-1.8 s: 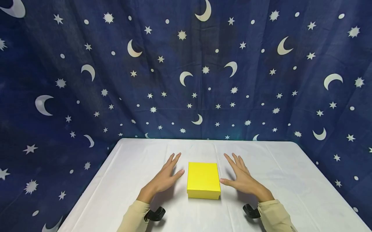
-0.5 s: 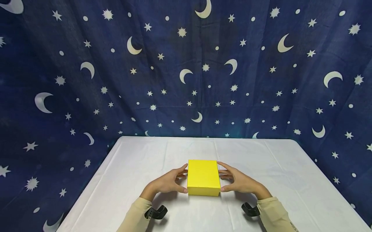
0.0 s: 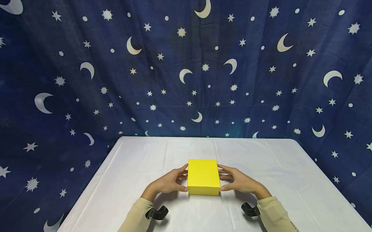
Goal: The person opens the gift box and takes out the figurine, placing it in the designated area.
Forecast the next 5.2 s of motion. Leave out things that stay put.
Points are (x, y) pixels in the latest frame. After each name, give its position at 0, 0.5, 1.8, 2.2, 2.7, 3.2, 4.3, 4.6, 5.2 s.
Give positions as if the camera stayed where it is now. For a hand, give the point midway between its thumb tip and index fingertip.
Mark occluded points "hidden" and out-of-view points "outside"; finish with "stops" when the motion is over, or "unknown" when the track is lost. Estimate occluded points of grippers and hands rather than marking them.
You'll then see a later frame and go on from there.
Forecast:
yellow box lid: (203, 174) (203, 173) (204, 173) (203, 173) (204, 172) (204, 170) (204, 167) (205, 166) (202, 162)
left hand: (190, 177) (190, 176) (190, 176) (191, 176) (191, 175) (190, 174) (190, 170) (190, 166) (189, 163)

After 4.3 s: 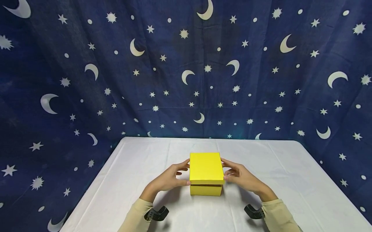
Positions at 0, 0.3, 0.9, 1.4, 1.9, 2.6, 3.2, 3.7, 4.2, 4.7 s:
yellow box lid: (206, 168) (207, 167) (204, 163) (205, 162) (206, 160) (208, 153) (208, 158) (204, 158) stops
left hand: (192, 171) (192, 167) (191, 164) (190, 163) (191, 162) (193, 163) (192, 164) (188, 159) stops
right hand: (223, 168) (222, 166) (221, 164) (221, 162) (223, 160) (228, 156) (226, 158) (221, 162) stops

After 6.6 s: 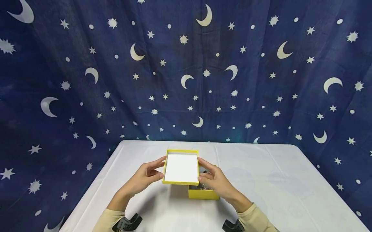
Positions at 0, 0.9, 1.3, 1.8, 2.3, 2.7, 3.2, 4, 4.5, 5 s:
yellow box lid: (181, 167) (168, 173) (161, 177) (158, 182) (157, 187) (156, 188) stops
left hand: (166, 167) (152, 173) (146, 176) (143, 182) (144, 186) (143, 188) (143, 190) (143, 192) (141, 184) (143, 178)
right hand: (198, 168) (183, 175) (177, 179) (173, 184) (171, 188) (170, 191) (169, 193) (168, 193) (167, 191) (166, 188)

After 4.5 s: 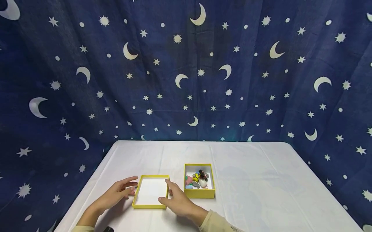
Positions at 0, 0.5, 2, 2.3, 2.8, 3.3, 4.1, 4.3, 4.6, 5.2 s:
left hand: (136, 185) (138, 178) (165, 161) (171, 160) (180, 161) (184, 163) (189, 173) stops
right hand: (162, 191) (161, 189) (197, 165) (203, 162) (209, 159) (211, 159) (210, 162) (208, 165) (204, 168) (202, 171)

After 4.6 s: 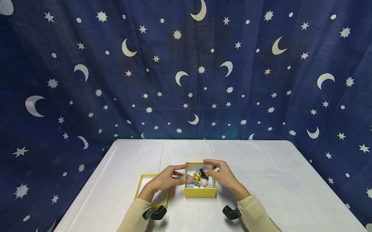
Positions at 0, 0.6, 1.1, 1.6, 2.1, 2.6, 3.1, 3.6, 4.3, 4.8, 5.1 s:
dark-haired girl figurine: (204, 175) (204, 175) (204, 174) (204, 172) (205, 172) (206, 172) (206, 172) (205, 168) stops

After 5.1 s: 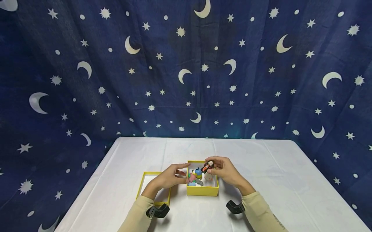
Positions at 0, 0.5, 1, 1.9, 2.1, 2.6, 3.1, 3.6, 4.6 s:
dark-haired girl figurine: (208, 166) (210, 162) (215, 157) (225, 155) (227, 153) (228, 153) (231, 153) (231, 155) (231, 161)
right hand: (207, 167) (210, 160) (218, 156) (226, 149) (226, 150) (229, 151) (232, 152) (233, 153) (232, 161)

